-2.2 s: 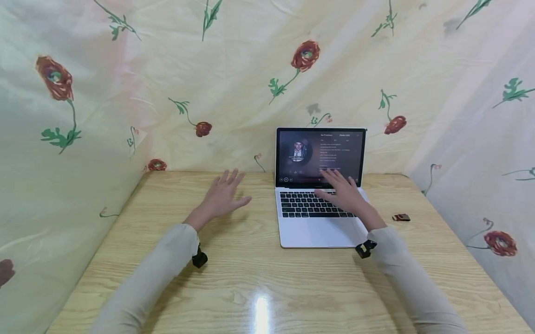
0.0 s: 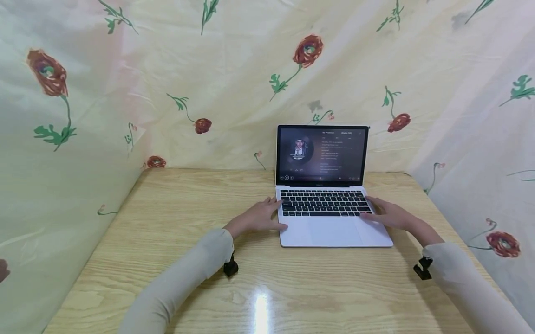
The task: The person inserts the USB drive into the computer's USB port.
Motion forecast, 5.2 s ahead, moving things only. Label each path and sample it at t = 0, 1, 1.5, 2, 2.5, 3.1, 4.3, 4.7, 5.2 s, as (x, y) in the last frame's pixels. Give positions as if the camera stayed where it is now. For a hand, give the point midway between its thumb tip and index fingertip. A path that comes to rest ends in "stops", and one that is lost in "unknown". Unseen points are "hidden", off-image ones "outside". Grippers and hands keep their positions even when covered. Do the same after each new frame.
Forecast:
open silver laptop: (322, 186) (322, 187) (319, 188) (312, 188) (298, 186) (286, 187) (273, 185) (270, 184) (268, 184)
left hand: (294, 213) (294, 214) (291, 215) (284, 216) (271, 216) (257, 216) (244, 212) (241, 212) (239, 211)
right hand: (373, 206) (371, 209) (368, 210) (362, 210) (348, 208) (335, 209) (322, 207) (318, 207) (316, 206)

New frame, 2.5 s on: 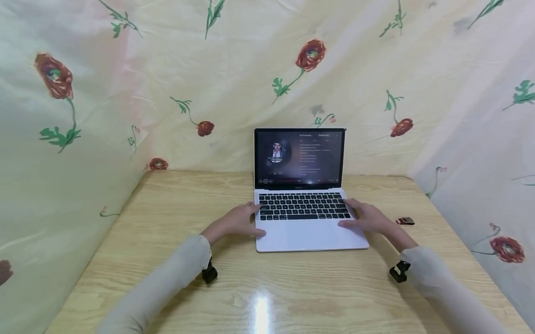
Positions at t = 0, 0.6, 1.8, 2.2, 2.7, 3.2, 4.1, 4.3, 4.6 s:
open silver laptop: (299, 189) (287, 190) (275, 187) (271, 187) stops
left hand: (272, 219) (259, 219) (246, 215) (243, 214) stops
right hand: (349, 211) (337, 212) (324, 210) (320, 210) (317, 209) unknown

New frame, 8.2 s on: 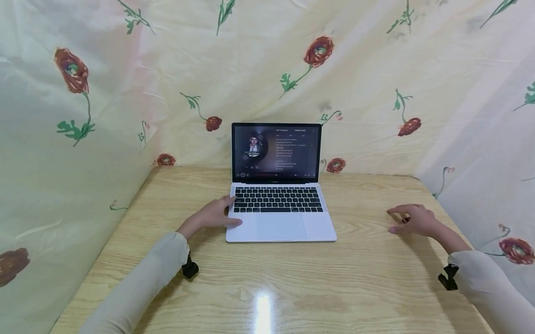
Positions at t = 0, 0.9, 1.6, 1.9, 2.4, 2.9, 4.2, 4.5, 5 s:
right hand: (397, 220) (398, 221) (407, 222) (410, 222) stops

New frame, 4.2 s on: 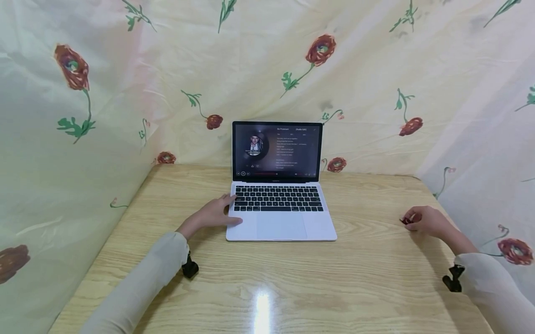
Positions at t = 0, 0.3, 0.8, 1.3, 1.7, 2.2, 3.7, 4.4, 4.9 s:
red and black USB drive: (406, 221) (406, 220) (404, 218) (403, 216) (400, 213) (390, 200) (359, 189) (353, 189) (347, 190)
right hand: (414, 225) (414, 224) (413, 222) (411, 220) (406, 217) (393, 202) (364, 191) (358, 190) (352, 192)

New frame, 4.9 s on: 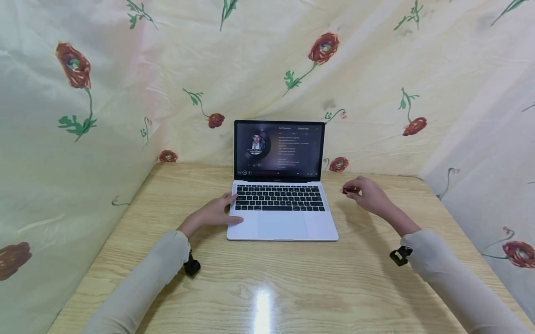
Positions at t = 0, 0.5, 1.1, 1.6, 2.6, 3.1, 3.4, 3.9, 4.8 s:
red and black USB drive: (349, 190) (344, 192) (339, 193) (335, 193) (332, 194) stops
right hand: (354, 192) (349, 194) (344, 196) (341, 196) stops

